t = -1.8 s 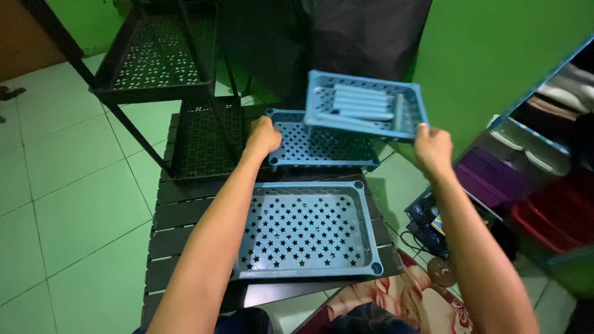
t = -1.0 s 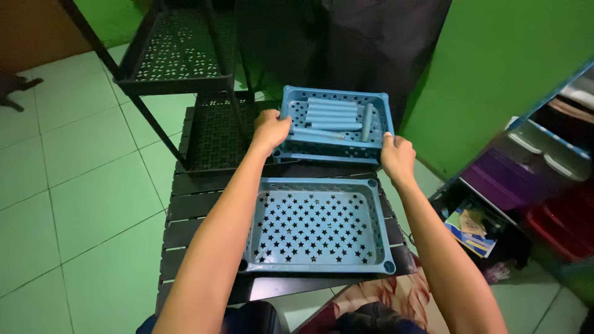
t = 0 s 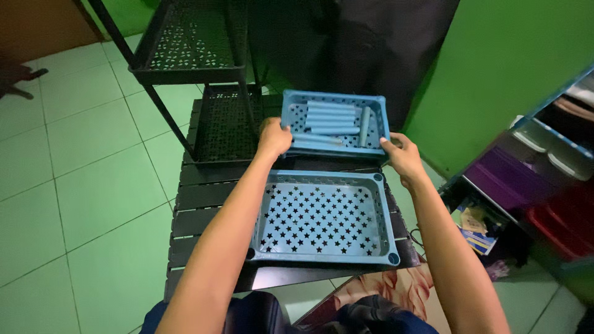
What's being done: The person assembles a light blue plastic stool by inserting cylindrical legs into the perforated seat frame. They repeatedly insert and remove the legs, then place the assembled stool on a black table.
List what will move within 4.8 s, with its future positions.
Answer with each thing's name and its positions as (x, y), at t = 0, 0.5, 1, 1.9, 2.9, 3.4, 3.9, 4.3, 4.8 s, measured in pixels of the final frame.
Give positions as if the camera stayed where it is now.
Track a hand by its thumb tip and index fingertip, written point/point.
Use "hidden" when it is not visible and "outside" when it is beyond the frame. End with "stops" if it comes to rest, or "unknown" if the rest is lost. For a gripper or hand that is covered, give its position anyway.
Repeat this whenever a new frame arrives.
blue perforated tray with rods: (334, 123) (331, 119) (325, 112) (316, 201) stops
blue perforated tray: (332, 157) (328, 150) (325, 142) hidden (273, 271) stops
blue star-perforated seat frame: (321, 219) (321, 219) (321, 219) (338, 169) (329, 165) (340, 167) (341, 168) (344, 174) (349, 163)
short blue cylindrical leg: hidden hidden hidden (424, 201) (372, 177) (357, 169) (358, 169) (357, 174) (372, 180)
short blue cylindrical leg: hidden hidden hidden (395, 95) (361, 91) (375, 99) (381, 103) (385, 104) (387, 102)
short blue cylindrical leg: hidden hidden hidden (290, 254) (320, 250) (324, 264) (324, 263) (324, 265) (323, 261)
left hand: (288, 127)/(283, 124) (287, 125)/(279, 117) (290, 126)/(273, 108) (322, 142)/(320, 139) (317, 131)/(311, 115) (342, 158)/(355, 151) (336, 158)/(355, 159) (337, 159)/(356, 160) (351, 168)/(366, 164)
right hand: (382, 139)/(383, 136) (380, 132)/(380, 136) (379, 125)/(373, 134) (459, 178)/(420, 174) (360, 155)/(365, 169) (367, 149)/(368, 161) (375, 147)/(370, 168) (380, 159)/(373, 179) (387, 136)/(372, 184)

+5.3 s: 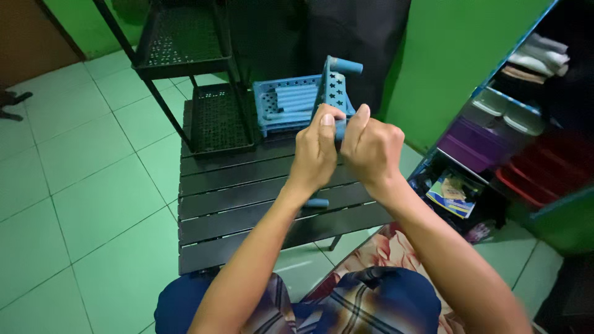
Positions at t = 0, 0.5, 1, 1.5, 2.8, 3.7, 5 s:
blue star-perforated seat frame: (330, 130) (327, 129) (329, 130) (329, 129) (326, 132) (327, 131) (310, 135)
short blue cylindrical leg: (342, 130) (345, 132) (340, 127) (348, 131) (350, 132) (351, 132) (361, 134)
short blue cylindrical leg: (349, 67) (346, 67) (347, 67) (347, 67) (349, 69) (350, 69) (328, 66)
left hand: (327, 116)/(342, 118) (324, 116)/(338, 118) (324, 112)/(339, 117) (322, 113)/(336, 117) (319, 113)/(336, 117) (320, 113)/(336, 116) (296, 111)/(314, 114)
right hand: (358, 110)/(355, 136) (350, 104)/(353, 131) (355, 107)/(353, 133) (353, 111)/(348, 151) (345, 133)/(344, 125) (344, 139)/(347, 126) (357, 139)/(359, 128)

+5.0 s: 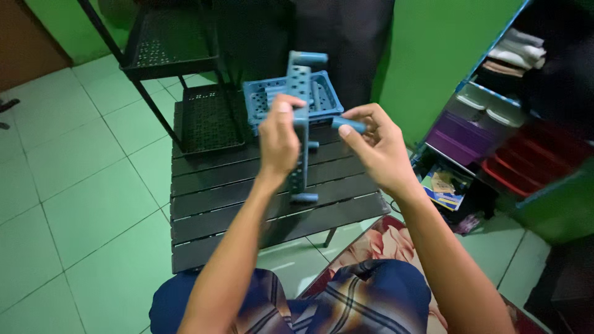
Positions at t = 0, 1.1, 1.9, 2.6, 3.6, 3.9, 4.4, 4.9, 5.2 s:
blue star-perforated seat frame: (299, 128) (258, 120) (302, 137) (306, 148) stops
short blue cylindrical leg: (349, 125) (308, 101) hidden hidden hidden hidden hidden hidden hidden
short blue cylindrical leg: (315, 58) (234, 13) (302, 55) (316, 60) (298, 52) (305, 51) (315, 56) stops
short blue cylindrical leg: (314, 145) (275, 133) hidden hidden hidden hidden hidden hidden hidden
short blue cylindrical leg: (307, 198) (263, 187) (294, 207) (301, 214) stops
left hand: (284, 104)/(302, 107) (233, 115)/(259, 117) (280, 130)/(294, 103) (307, 83)/(310, 74) (297, 68)/(303, 75) (297, 70)/(301, 79) stops
right hand: (345, 131)/(347, 119) (323, 99)/(324, 92) (319, 53)/(318, 80) (325, 60)/(323, 79) (314, 62)/(318, 81) (319, 66)/(318, 72) stops

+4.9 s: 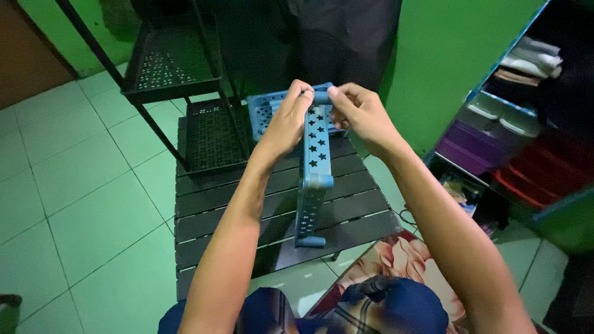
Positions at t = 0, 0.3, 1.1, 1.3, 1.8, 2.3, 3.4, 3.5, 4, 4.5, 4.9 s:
blue star-perforated seat frame: (315, 171) (314, 171) (313, 170) (317, 171) (308, 169) (297, 171) (321, 138) (324, 148) (324, 147) (328, 146) (332, 149)
short blue cylindrical leg: (325, 97) (322, 95) (318, 83) (326, 82) (328, 105) (319, 113) hidden hidden hidden hidden hidden
short blue cylindrical leg: hidden hidden hidden hidden hidden (322, 172) (359, 92) (356, 108) (347, 138) stops
short blue cylindrical leg: (314, 242) (313, 241) (313, 235) (315, 235) (315, 232) (317, 238) (340, 59) (342, 69) (347, 71) (351, 73) (356, 76)
left hand: (308, 93)/(313, 99) (307, 95)/(311, 100) (304, 93)/(310, 98) (308, 91)/(313, 94) (299, 95)/(305, 94) (289, 93)/(298, 95) (273, 130)/(293, 110) (281, 123)/(288, 93) (310, 119)/(330, 121) (319, 121)/(334, 125) (322, 121)/(336, 128)
right hand: (330, 94)/(328, 100) (330, 90)/(326, 98) (327, 97)/(324, 87) (331, 96)/(328, 93) (332, 115)/(335, 107) (331, 131)/(339, 140) (349, 88)/(349, 92) (344, 106)/(347, 106) (339, 141)/(344, 138) (354, 112)/(354, 135) (360, 121)/(359, 135)

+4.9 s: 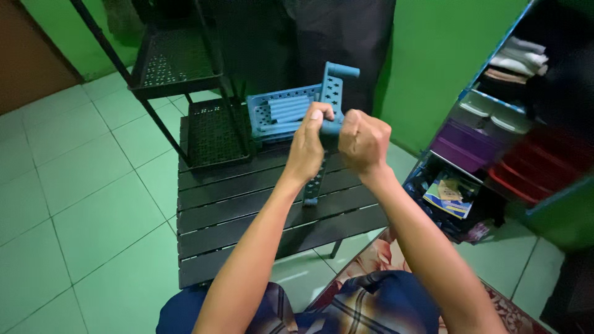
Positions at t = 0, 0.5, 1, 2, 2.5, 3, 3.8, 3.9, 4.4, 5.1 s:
blue star-perforated seat frame: (325, 139) (326, 138) (325, 138) (324, 137) (307, 138) (286, 144) (275, 131) (274, 130) (290, 144) (304, 158)
short blue cylindrical leg: (338, 128) (341, 129) (347, 129) (345, 128) (322, 134) (331, 131) (332, 113) (327, 109) hidden hidden
short blue cylindrical leg: (345, 71) (346, 72) (344, 72) (341, 70) (325, 70) (296, 78) (288, 70) (288, 69) (313, 85) (318, 90)
left hand: (315, 112)/(328, 120) (316, 114)/(329, 121) (314, 113)/(328, 120) (311, 110)/(326, 118) (291, 117)/(307, 123) (259, 125)/(278, 131) (248, 128)/(264, 133) (247, 128)/(264, 133) (266, 135)/(282, 139) (261, 98)/(286, 92)
right hand: (349, 111)/(349, 126) (346, 122)/(342, 138) (343, 131)/(344, 125) (345, 132)/(346, 120) (329, 137)/(325, 129) (335, 137)/(331, 125) (330, 112)/(338, 107) (332, 111)/(338, 106) (330, 67)/(322, 95) (326, 68)/(334, 105)

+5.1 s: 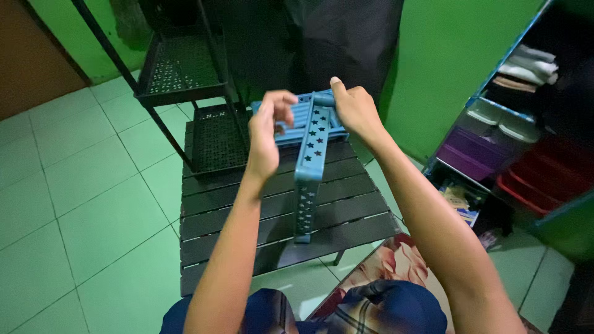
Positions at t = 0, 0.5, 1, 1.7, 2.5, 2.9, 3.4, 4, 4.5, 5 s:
blue star-perforated seat frame: (311, 167) (313, 172) (312, 172) (315, 172) (317, 172) (321, 175) (327, 173) (323, 173) stops
left hand: (270, 108)/(295, 102) (305, 109)/(315, 92) (300, 109)/(304, 86) (305, 106)/(310, 83) (307, 108)/(311, 85) (310, 109)/(313, 84) (321, 113)/(324, 97) (311, 108)/(313, 82) stops
right hand: (336, 78)/(342, 114) (332, 79)/(335, 109) (330, 79)/(332, 108) (337, 75)/(340, 113) (339, 77)/(337, 112) (330, 92)/(340, 101) (339, 81)/(341, 104) (329, 85)/(333, 116) (335, 86)/(339, 108) (334, 102)/(334, 99)

